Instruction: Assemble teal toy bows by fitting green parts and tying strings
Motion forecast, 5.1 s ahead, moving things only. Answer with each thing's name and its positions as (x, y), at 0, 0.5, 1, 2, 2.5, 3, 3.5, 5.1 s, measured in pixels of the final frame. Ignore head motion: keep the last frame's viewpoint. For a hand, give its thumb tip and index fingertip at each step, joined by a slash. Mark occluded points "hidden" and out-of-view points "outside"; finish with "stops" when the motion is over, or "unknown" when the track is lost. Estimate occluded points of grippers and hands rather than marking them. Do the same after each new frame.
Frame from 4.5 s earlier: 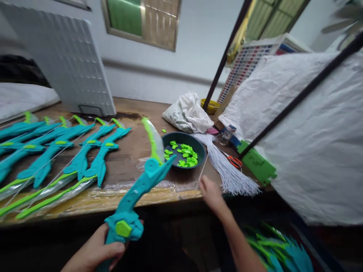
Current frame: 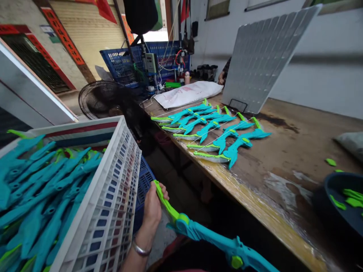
teal toy bow with green tips: (238, 256) (194, 229) (166, 232) (180, 233) (201, 251) (218, 262) (216, 263) (221, 270)
white bow string: (211, 250) (179, 223) (241, 259) (270, 268) (200, 206) outside outside outside
left hand: (156, 179)/(163, 187) (148, 204)/(167, 213) (144, 213)/(165, 220) (174, 197)/(184, 209) (192, 198)/(193, 203) (193, 197)/(197, 203) (193, 193)/(192, 204) (197, 194)/(197, 203)

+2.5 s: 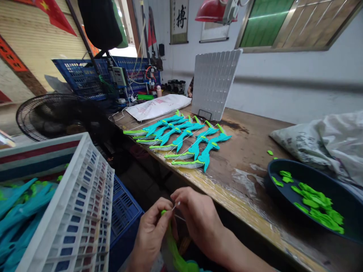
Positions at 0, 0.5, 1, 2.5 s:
teal toy bow with green tips: (184, 264) (201, 268) (200, 270) outside
white bow string: (179, 216) (289, 265) (266, 255) (268, 257)
left hand: (172, 210)/(173, 215) (172, 209)/(177, 214) (172, 205)/(173, 216) (176, 204)/(177, 214)
right hand: (181, 202)/(177, 207) (175, 207)/(179, 212) (176, 208)/(179, 217) (187, 207)/(182, 214)

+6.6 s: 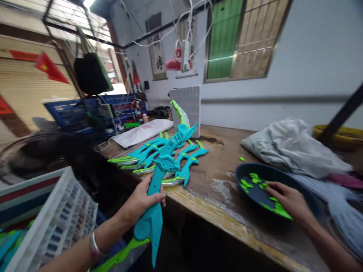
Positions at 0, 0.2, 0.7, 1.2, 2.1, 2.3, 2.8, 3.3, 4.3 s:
teal toy bow with green tips: (165, 165) (185, 183) (195, 199) (193, 203) (194, 209) (194, 210) (195, 212) (192, 212) (190, 212)
small green plastic cap: hidden (237, 192) (206, 204) (197, 203) (201, 211) (200, 212) (200, 215) (198, 214) (194, 217)
left hand: (168, 193)/(161, 182) (183, 197)/(182, 201) (195, 206)/(192, 207) (198, 208)/(196, 211) (199, 214)/(195, 222) (199, 215)/(195, 224) (198, 217)/(194, 226) (197, 217)/(193, 225) (192, 217)/(190, 221)
right hand: (259, 180)/(266, 185) (237, 193)/(234, 191) (205, 206)/(207, 200) (200, 204)/(197, 205) (201, 211)/(200, 199) (200, 210)/(200, 199) (199, 214)/(203, 203) (202, 220)/(202, 217) (195, 222)/(200, 215)

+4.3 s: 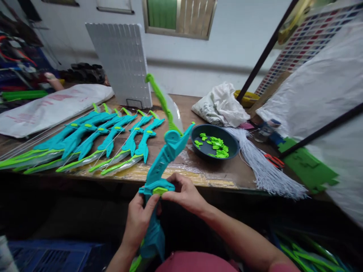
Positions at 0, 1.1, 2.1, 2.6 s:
teal toy bow with green tips: (155, 189) (123, 185) (145, 188) (149, 203)
small green plastic cap: hidden (198, 142) (148, 191) hidden
left hand: (158, 192)/(157, 196) (129, 185)/(142, 178) (148, 185)/(156, 190) (152, 189)/(156, 196)
right hand: (162, 197)/(165, 187) (197, 142)/(197, 142) (151, 187)/(146, 189) (153, 208)/(144, 201)

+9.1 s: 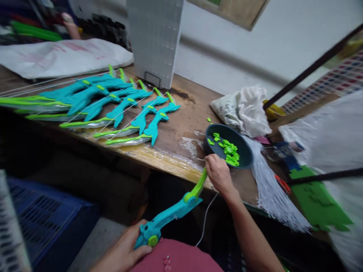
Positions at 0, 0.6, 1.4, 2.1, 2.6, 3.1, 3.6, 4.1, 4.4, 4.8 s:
teal toy bow with green tips: (149, 235) (164, 211) outside outside outside outside outside (140, 264) (138, 267) (131, 271)
white bow string: (206, 216) (203, 231) (139, 254) (146, 249) (146, 244) (178, 230) (195, 227) (196, 223) (197, 226) (194, 224)
left hand: (150, 247)/(152, 233) (50, 213)/(60, 210) unknown
right hand: (207, 162)/(204, 161) (227, 173)/(225, 172) (42, 270)/outside outside outside outside (83, 237)/(81, 245) (75, 232)/(97, 225) (89, 225)/(84, 234) (90, 227)/(83, 240)

